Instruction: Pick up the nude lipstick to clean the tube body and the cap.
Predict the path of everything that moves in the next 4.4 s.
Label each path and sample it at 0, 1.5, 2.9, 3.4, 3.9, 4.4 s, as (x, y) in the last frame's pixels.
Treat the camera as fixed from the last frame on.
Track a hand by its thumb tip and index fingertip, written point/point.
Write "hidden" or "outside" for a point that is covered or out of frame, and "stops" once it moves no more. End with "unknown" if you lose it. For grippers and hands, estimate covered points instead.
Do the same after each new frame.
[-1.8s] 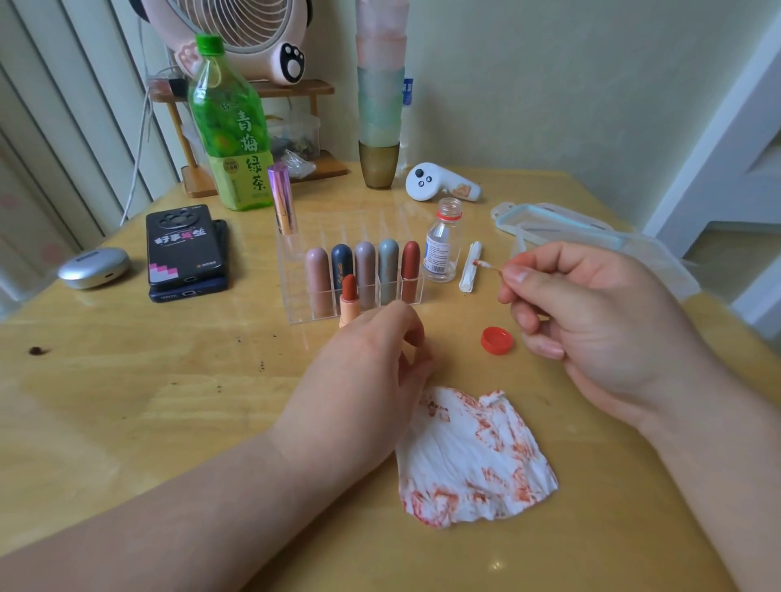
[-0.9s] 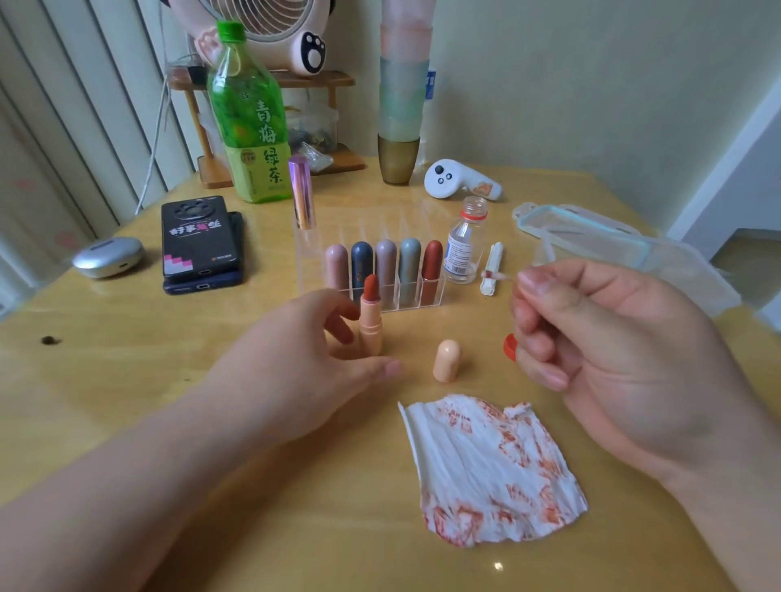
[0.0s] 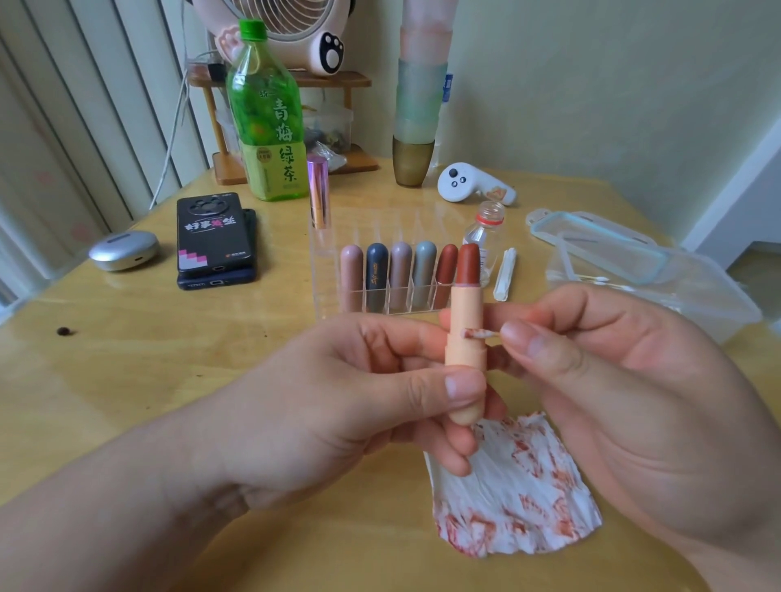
nude lipstick tube: (466, 336) (471, 343) (469, 342) (481, 352) (480, 347) (470, 354)
stained cotton swab: (489, 334) (487, 334) (488, 351) (485, 359) (498, 350) (494, 364)
left hand: (484, 388)/(492, 393) (493, 381)/(495, 423) (495, 407)/(480, 396) (502, 421)/(484, 422) (497, 404)/(496, 419) (497, 451)/(454, 400)
right hand: (510, 338)/(514, 359) (512, 350)/(504, 355) (509, 373)/(529, 385) (515, 383)/(522, 384) (530, 379)/(521, 379) (524, 378)/(517, 396)

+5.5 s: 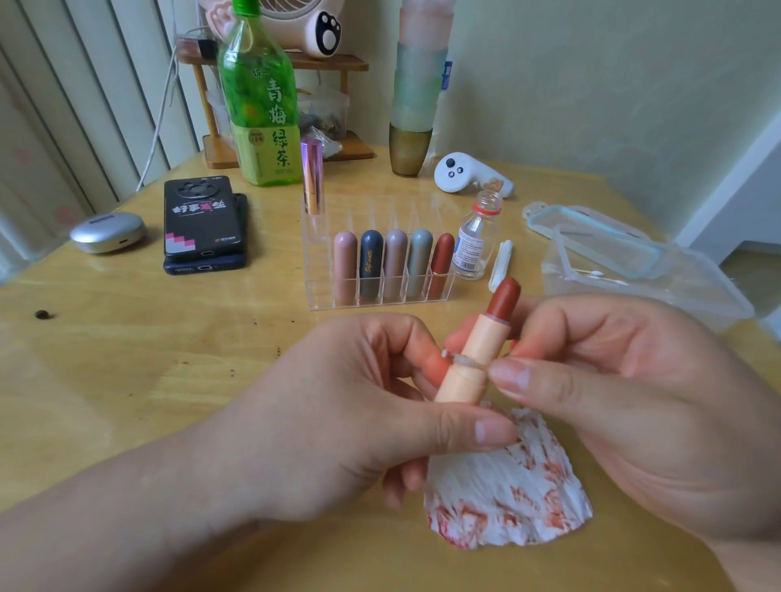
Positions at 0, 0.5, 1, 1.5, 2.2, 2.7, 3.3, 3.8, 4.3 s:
nude lipstick tube: (476, 358) (471, 333) (477, 340) (480, 344) (477, 349) (490, 354) (473, 354) (466, 351) (471, 360)
stained cotton swab: (472, 364) (489, 350) (485, 358) (484, 359) (491, 356) (484, 362) (475, 371) (489, 339) (504, 330)
left hand: (506, 452)/(442, 403) (489, 413)/(493, 404) (506, 418)/(484, 396) (518, 442)/(491, 417) (497, 420)/(491, 431) (504, 411)/(495, 440) (508, 452)/(468, 413) (511, 441)/(478, 415) (510, 453)/(459, 428)
right hand: (510, 380)/(518, 399) (521, 364)/(521, 376) (522, 368)/(528, 387) (520, 371)/(526, 390) (521, 370)/(527, 383) unknown

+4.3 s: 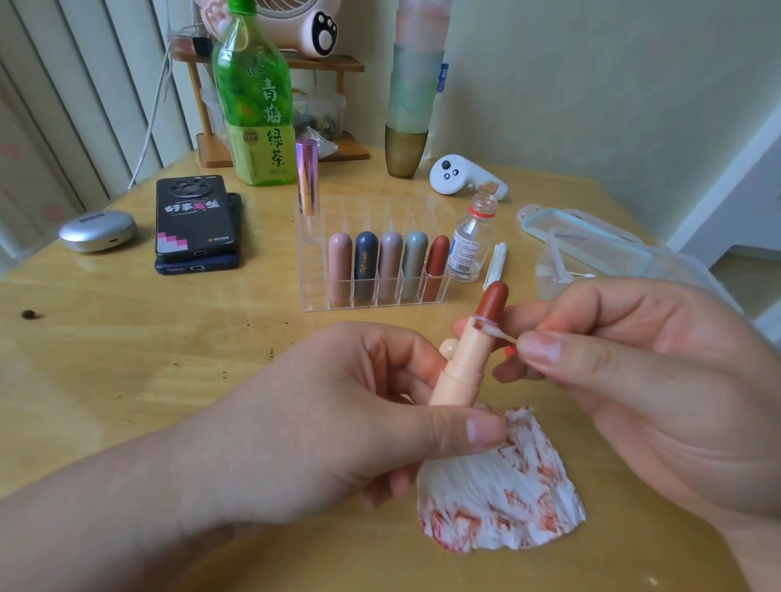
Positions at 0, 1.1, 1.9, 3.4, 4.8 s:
nude lipstick tube: (466, 364) (468, 364) (406, 287) (424, 338) (458, 305)
stained cotton swab: (499, 333) (495, 325) (559, 259) hidden hidden
left hand: (505, 458)/(454, 432) (503, 455)/(454, 407) (437, 331)/(434, 355) (472, 376)/(431, 358) (480, 381)/(489, 351)
right hand: (538, 359)/(528, 369) (533, 353)/(521, 360) (586, 284)/(571, 301) (493, 429)/(496, 405) (596, 316)/(522, 349)

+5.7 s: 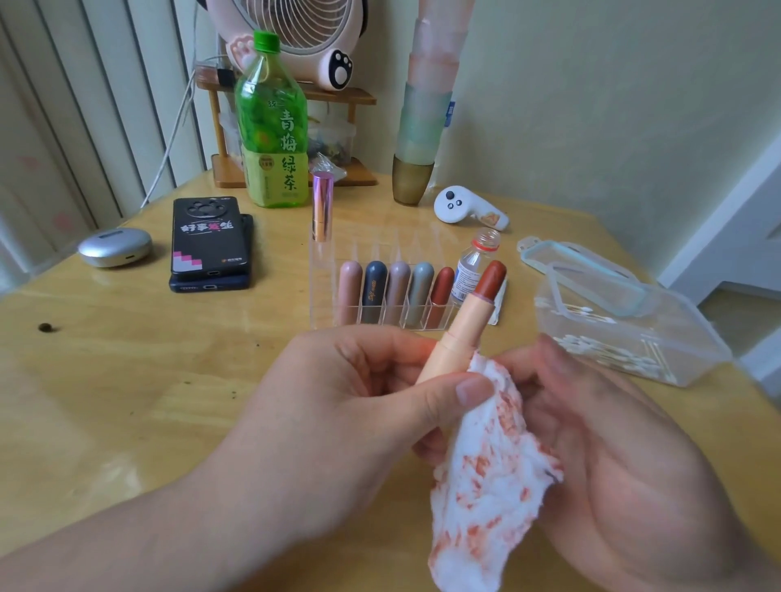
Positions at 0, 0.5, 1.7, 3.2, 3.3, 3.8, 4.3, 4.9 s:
nude lipstick tube: (459, 341) (466, 339) (549, 399) (545, 393) (548, 397) (544, 401) (541, 400) (505, 379)
stained white wipe: (491, 474) (505, 452) (557, 468) (562, 482) (562, 490) (541, 478) (546, 470) (547, 450)
left hand: (500, 404)/(492, 379) (504, 425)/(497, 390) (504, 416)/(502, 437) (523, 467)/(489, 413) (514, 441)/(503, 412) (507, 426)/(501, 404) (519, 443)/(497, 398) (518, 444)/(489, 374)
right hand: (510, 360)/(458, 399) (542, 383)/(469, 377) (549, 453)/(554, 414) (540, 451)/(547, 403) (556, 432)/(553, 406) (545, 443)/(550, 412) (547, 433)/(548, 407) (538, 402)/(499, 367)

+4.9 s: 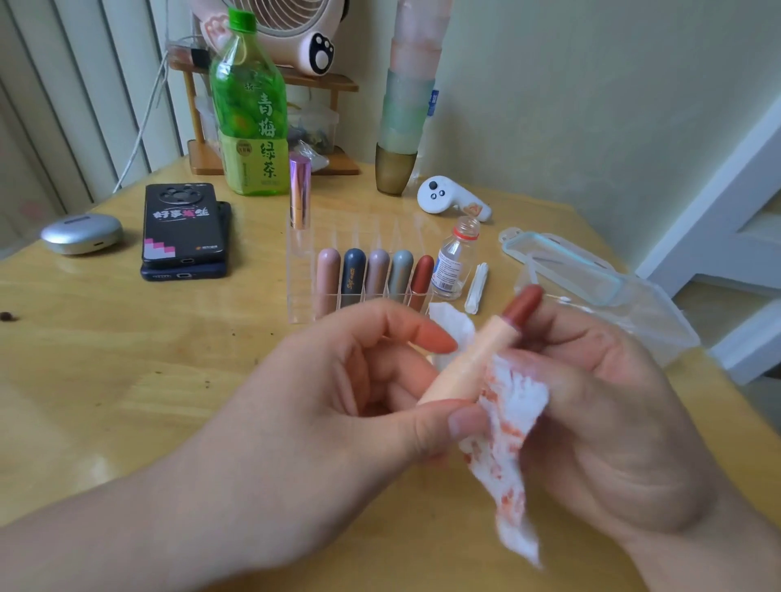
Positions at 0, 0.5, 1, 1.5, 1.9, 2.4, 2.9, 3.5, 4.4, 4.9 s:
nude lipstick tube: (475, 360) (423, 324) (463, 333) (481, 358) (481, 352) (483, 368) (488, 361) (482, 366) (460, 344) (381, 331)
stained white wipe: (502, 421) (470, 413) (491, 377) (496, 406) (491, 396) (505, 411) (495, 400) (488, 397) (462, 386) (519, 418)
left hand: (486, 423)/(460, 356) (468, 393)/(429, 355) (453, 381)/(469, 366) (466, 417)/(467, 393) (475, 425)/(471, 382) (472, 438)/(473, 419) (474, 433)/(473, 417) (493, 443)/(461, 405) (471, 408)/(454, 384) (400, 361)/(378, 350)
right hand: (504, 380)/(470, 350) (458, 365)/(453, 345) (491, 345)/(460, 317) (530, 370)/(485, 364) (536, 376)/(482, 343) (528, 377)/(486, 352) (538, 371)/(491, 351) (536, 376)/(494, 348) (498, 369)/(476, 359) (521, 341)/(532, 360)

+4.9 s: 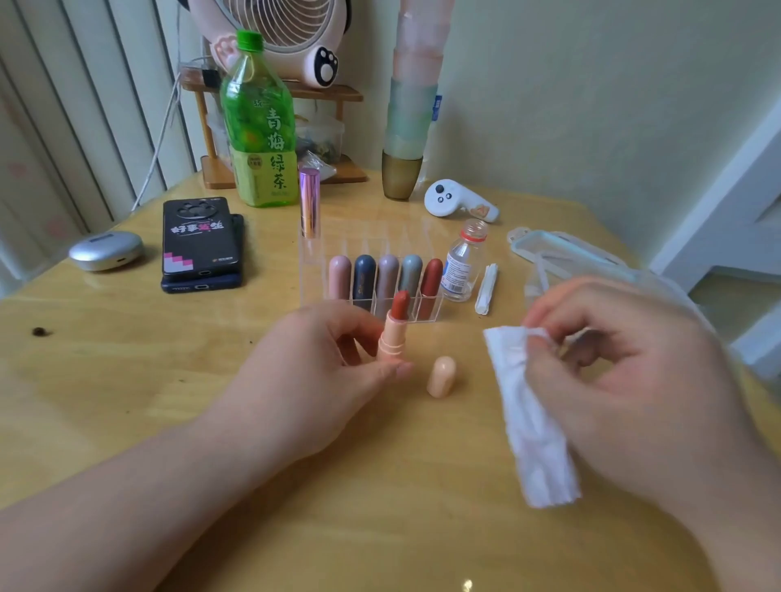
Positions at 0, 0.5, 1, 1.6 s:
nude lipstick tube: (393, 336) (384, 344) stops
nude lipstick cap: (442, 377) (463, 375) (490, 373) (448, 404)
stained white wipe: (532, 417) (449, 395) (530, 416) (520, 466)
left hand: (413, 364)/(391, 354) (406, 373)/(372, 366) (427, 415)/(343, 416) (506, 431)/(461, 373)
right hand: (531, 341)/(543, 359) (433, 372)/(425, 369) (505, 360)/(491, 346) (494, 401)/(437, 405)

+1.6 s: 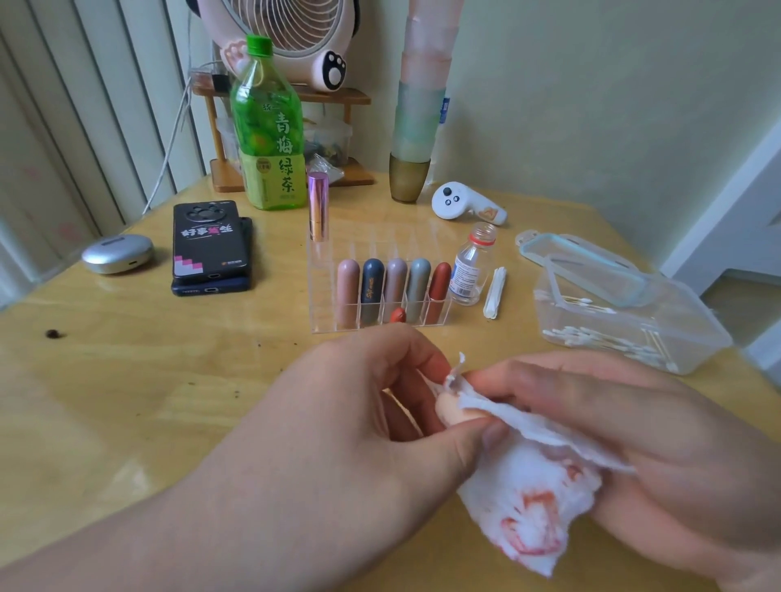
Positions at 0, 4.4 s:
nude lipstick cap: (458, 411) (431, 313)
stained white wipe: (532, 476) (555, 351)
left hand: (517, 440)/(470, 380) (443, 348)/(448, 326)
right hand: (505, 409)/(446, 412) (436, 294)/(392, 258)

